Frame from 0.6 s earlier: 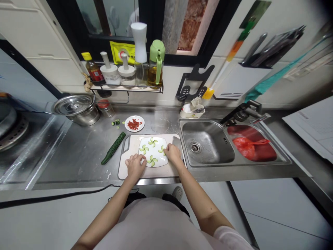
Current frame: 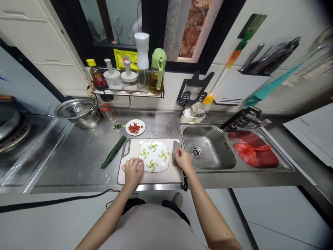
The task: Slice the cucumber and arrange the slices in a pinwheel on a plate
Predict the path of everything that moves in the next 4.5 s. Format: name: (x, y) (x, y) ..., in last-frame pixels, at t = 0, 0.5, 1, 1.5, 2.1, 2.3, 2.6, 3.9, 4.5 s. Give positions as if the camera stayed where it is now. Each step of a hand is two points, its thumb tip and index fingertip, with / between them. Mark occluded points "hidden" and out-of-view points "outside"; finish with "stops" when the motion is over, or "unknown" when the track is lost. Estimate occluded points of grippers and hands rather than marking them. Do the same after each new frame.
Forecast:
small red chili piece: hidden hidden hidden hidden hidden hidden (140, 124) (150, 138) (153, 144)
left hand: (142, 163)/(143, 162) (143, 164)/(144, 163) (143, 161)/(144, 159) (140, 159)/(141, 158) (138, 160)/(140, 160) (137, 161)/(138, 160) (136, 157)/(137, 156) (149, 139)/(149, 141) (150, 143)/(149, 143)
right hand: (176, 151)/(175, 153) (157, 136)/(157, 137) (143, 124)/(141, 125) (139, 124)/(138, 125) (138, 124)/(138, 126) (138, 124)/(138, 125) (138, 123)/(138, 125) (152, 138)/(151, 139) (155, 144)/(155, 146)

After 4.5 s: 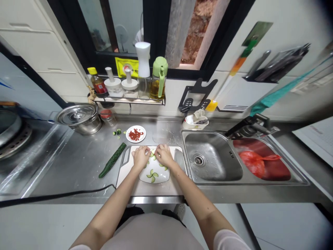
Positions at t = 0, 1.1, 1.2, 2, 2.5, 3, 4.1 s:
left hand: (150, 151)/(149, 151) (153, 153)/(152, 153) (153, 153)/(152, 153) (150, 151)/(150, 150) (149, 164)/(149, 163) (146, 166)/(146, 165) (140, 165)/(141, 164)
right hand: (155, 153)/(155, 154) (155, 153)/(155, 153) (155, 153)/(155, 153) (156, 152)/(157, 153) (155, 147)/(154, 148) (144, 139)/(143, 140) (135, 135)/(134, 135)

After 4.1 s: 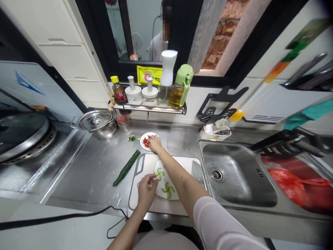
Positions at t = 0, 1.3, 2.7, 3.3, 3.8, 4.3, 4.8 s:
small red chili piece: hidden hidden (160, 156) (174, 167) (180, 172) (183, 177) (181, 178)
left hand: (155, 179)/(156, 178) (154, 179)/(154, 178) (156, 165)/(156, 164) (165, 170)/(165, 172) (177, 171)/(176, 173) (170, 168)/(170, 166) (177, 175)/(175, 174)
right hand: (149, 143)/(148, 143) (150, 144)/(149, 143) (161, 156)/(160, 155) (174, 168)/(172, 167) (181, 172)/(181, 174) (186, 176)/(185, 177) (183, 178)/(183, 179)

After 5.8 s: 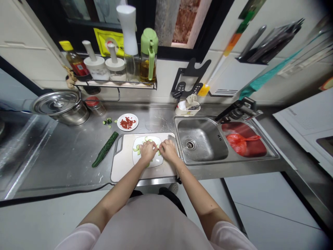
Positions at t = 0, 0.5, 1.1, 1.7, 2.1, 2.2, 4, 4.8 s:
small red chili piece: hidden hidden hidden hidden hidden hidden (142, 135) (147, 159)
left hand: (157, 148)/(156, 148) (157, 147)/(156, 147) (157, 147)/(156, 146) (148, 151)/(148, 151) (142, 154)/(141, 153) (141, 153)/(141, 153) (136, 154)/(136, 153) (142, 160)/(142, 159)
right hand: (160, 148)/(160, 148) (160, 148)/(160, 148) (160, 147)/(160, 148) (159, 142)/(157, 141) (138, 129)/(137, 129) (135, 128)/(134, 128) (143, 135)/(143, 136) (148, 157)/(148, 159)

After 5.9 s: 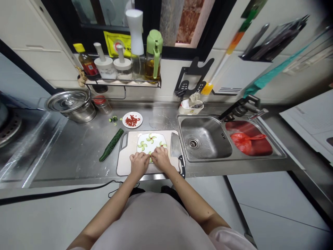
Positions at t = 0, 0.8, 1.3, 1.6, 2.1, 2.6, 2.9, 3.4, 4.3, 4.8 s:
left hand: (149, 157)/(150, 157) (149, 158)/(150, 157) (149, 158)/(150, 157) (148, 157)/(150, 157) (141, 153)/(142, 152) (144, 154)/(146, 152) (143, 154)/(146, 152) (142, 153)/(144, 151) (137, 153)/(139, 150) (134, 140)/(136, 140)
right hand: (152, 155)/(152, 157) (153, 155)/(153, 156) (153, 154)/(153, 156) (152, 154)/(153, 156) (165, 146)/(165, 148) (158, 139)/(158, 141) (146, 128)/(145, 129) (135, 122)/(134, 123) (131, 118)/(131, 119) (137, 121)/(138, 122)

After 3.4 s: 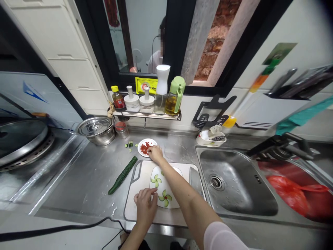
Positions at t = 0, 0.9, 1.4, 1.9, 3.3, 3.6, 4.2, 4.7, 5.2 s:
small red chili piece: hidden hidden (153, 154) (158, 176) (156, 179) stops
left hand: (155, 193)/(157, 190) (149, 192)/(151, 188) (148, 176)/(148, 175) (155, 175)/(156, 176) (148, 176)/(147, 175) (149, 177)/(150, 176) (153, 178)/(152, 178) stops
right hand: (149, 152)/(147, 152) (145, 146)/(145, 147) (153, 153)/(153, 154) (159, 175)/(158, 176) (158, 178)/(157, 179) stops

